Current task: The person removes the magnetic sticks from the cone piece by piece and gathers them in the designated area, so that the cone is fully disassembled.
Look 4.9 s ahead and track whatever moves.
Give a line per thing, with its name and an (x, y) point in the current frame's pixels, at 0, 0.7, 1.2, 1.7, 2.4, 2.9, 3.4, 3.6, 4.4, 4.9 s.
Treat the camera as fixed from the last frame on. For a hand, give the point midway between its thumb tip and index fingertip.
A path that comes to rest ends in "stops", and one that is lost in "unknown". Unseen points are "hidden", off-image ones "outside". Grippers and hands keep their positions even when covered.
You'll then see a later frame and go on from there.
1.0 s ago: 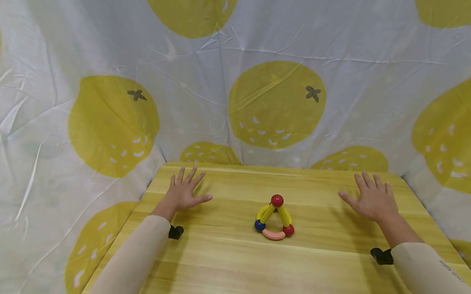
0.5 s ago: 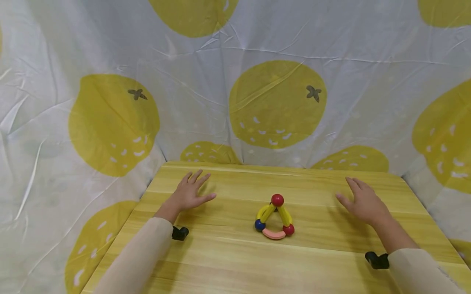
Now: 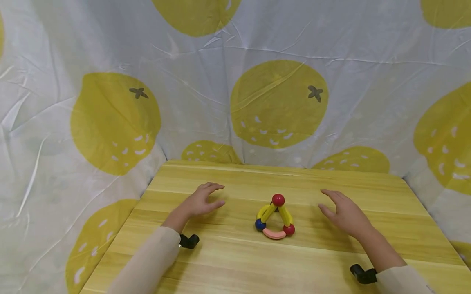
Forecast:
red magnetic ball: (278, 200) (278, 200) (277, 201) (275, 204) (274, 213) (274, 213) (274, 213) (274, 213) (272, 212) (258, 201)
straight yellow magnetic stick: (285, 215) (285, 215) (282, 217) (278, 222) (275, 231) stops
ring of curved magnetic sticks and balls: (275, 224) (275, 224) (273, 224) (272, 226) (270, 233) stops
left hand: (219, 195) (242, 211) (259, 220) (258, 218) (257, 221) (257, 208) (274, 215) (273, 216) (271, 215) (256, 203)
right hand: (316, 199) (287, 217) (280, 226) (276, 222) (265, 225) stops

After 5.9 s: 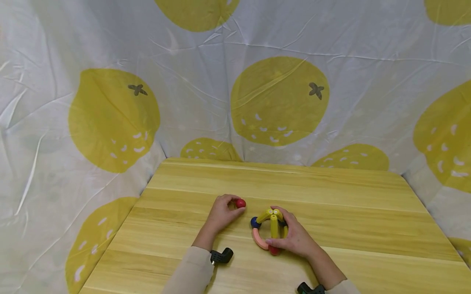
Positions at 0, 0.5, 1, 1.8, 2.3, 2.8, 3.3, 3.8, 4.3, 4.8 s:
straight yellow magnetic stick: (274, 227) (274, 227) (274, 227) (285, 220) (286, 221) (286, 223) (287, 222) (288, 220) (291, 216) (293, 214)
straight yellow magnetic stick: (278, 214) (278, 214) (278, 214) hidden hidden hidden hidden hidden (287, 203) (286, 203)
straight yellow magnetic stick: (264, 215) (264, 215) (264, 215) (272, 213) (272, 215) (274, 214) (260, 217) (251, 220) (255, 229) (253, 233)
blue magnetic ball: (255, 222) (255, 222) (255, 222) (262, 223) (262, 226) (263, 227) (263, 228) (265, 226) (267, 223) (269, 223)
ring of curved magnetic sticks and balls: (269, 232) (269, 232) (269, 232) (279, 226) (279, 228) (279, 230) (279, 229) (281, 228) (283, 225) (284, 223)
left hand: (238, 205) (238, 206) (238, 206) (239, 204) (259, 208) (271, 218) (259, 221) (246, 223) (244, 233) (250, 229)
right hand: (264, 224) (264, 224) (264, 224) (276, 218) (275, 218) (272, 218) (272, 217) (275, 215) (279, 212) (282, 212)

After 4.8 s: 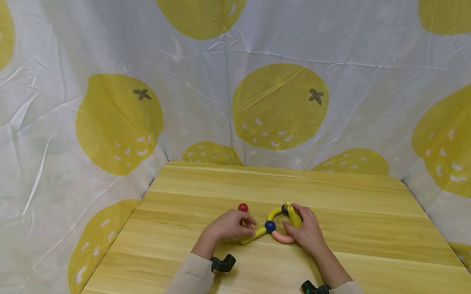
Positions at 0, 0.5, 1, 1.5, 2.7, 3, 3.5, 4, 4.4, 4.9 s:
straight yellow magnetic stick: (294, 216) (290, 223) (288, 227) (288, 225) (290, 216) (289, 216) (280, 219) (276, 225) (276, 226) (275, 229)
straight yellow magnetic stick: (287, 206) (277, 216) (272, 221) (264, 218) (252, 222) (251, 221) (257, 219) hidden hidden hidden
straight yellow magnetic stick: (254, 236) (266, 270) (271, 277) (276, 276) (283, 267) (282, 266) (281, 267) (279, 271) (281, 273) (286, 275)
blue magnetic ball: (270, 226) (272, 246) (273, 253) (275, 251) (279, 242) (279, 241) (278, 242) (277, 245) (277, 246) (281, 249)
ring of curved magnetic sticks and balls: (285, 226) (279, 234) (277, 240) (278, 236) (281, 228) (280, 228) (279, 229) (278, 230) stops
left hand: (251, 231) (259, 220) (275, 223) (261, 220) (238, 228) (238, 227) (255, 224) (266, 228) (265, 230) (262, 229)
right hand: (283, 215) (276, 221) (271, 228) (279, 225) (286, 220) (285, 221) (282, 223) (281, 224) (282, 227) (283, 228)

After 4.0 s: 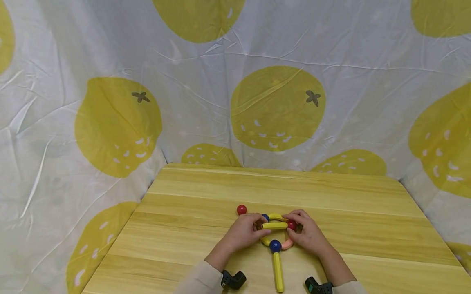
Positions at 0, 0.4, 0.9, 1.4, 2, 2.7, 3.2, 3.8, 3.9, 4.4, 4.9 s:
straight yellow magnetic stick: (274, 225) (274, 226) (273, 229) (250, 218) (240, 220) stops
straight yellow magnetic stick: hidden hidden hidden (253, 230) (259, 229) (266, 229) (266, 229) (269, 230) (269, 230) (271, 232) (277, 229)
straight yellow magnetic stick: (278, 272) (279, 273) (284, 276) (288, 273) (294, 273) (298, 276) (299, 277) (296, 279) (294, 280) (296, 281) (299, 278)
blue magnetic ball: (275, 246) (276, 247) (279, 250) (283, 248) (290, 247) (296, 252) (296, 252) (296, 256) (295, 258) (296, 261) (301, 257)
ring of curved magnetic sticks and balls: (277, 231) (276, 233) (279, 234) (283, 233) (289, 233) (296, 236) (297, 237) (298, 242) (298, 243) (301, 247) (306, 244)
left hand: (265, 229) (264, 231) (260, 230) (239, 220) (228, 220) (229, 220) (228, 217) (258, 231) (260, 234) (260, 234) (268, 231)
right hand: (279, 225) (281, 228) (282, 229) (288, 228) (294, 227) (302, 233) (290, 226) (279, 226) (280, 227) (282, 229) (287, 227)

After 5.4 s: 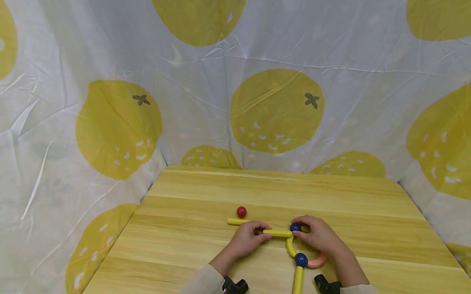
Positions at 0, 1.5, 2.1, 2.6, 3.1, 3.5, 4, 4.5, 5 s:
straight yellow magnetic stick: (277, 233) (240, 229) (240, 229) (244, 228) stops
straight yellow magnetic stick: (298, 280) (298, 280) (297, 280) (272, 265) (264, 242) stops
blue magnetic ball: (301, 260) (301, 260) (300, 259) (288, 250) (283, 240) stops
left hand: (267, 235) (227, 228) (227, 229) (233, 227) (248, 243) (250, 244) stops
right hand: (287, 229) (287, 229) (287, 229) (291, 228) (296, 231) (292, 236) (278, 244) stops

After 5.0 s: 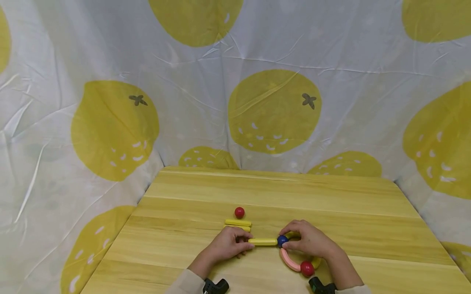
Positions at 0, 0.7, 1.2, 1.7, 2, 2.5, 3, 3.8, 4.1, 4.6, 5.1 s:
straight yellow magnetic stick: (263, 242) (262, 247) (256, 243) (238, 236) (236, 234) stops
blue magnetic ball: (283, 241) (282, 240) (286, 236) (286, 235) (286, 236) (287, 235) (279, 237) (278, 236) (278, 236) (276, 233) (270, 220)
left hand: (250, 246) (249, 247) (242, 244) (224, 238) (222, 236) (229, 233) (269, 241) (278, 237) (278, 238) (276, 235) (267, 220)
right hand: (275, 242) (277, 241) (280, 238) (280, 237) (281, 237) (287, 235) (285, 235) stops

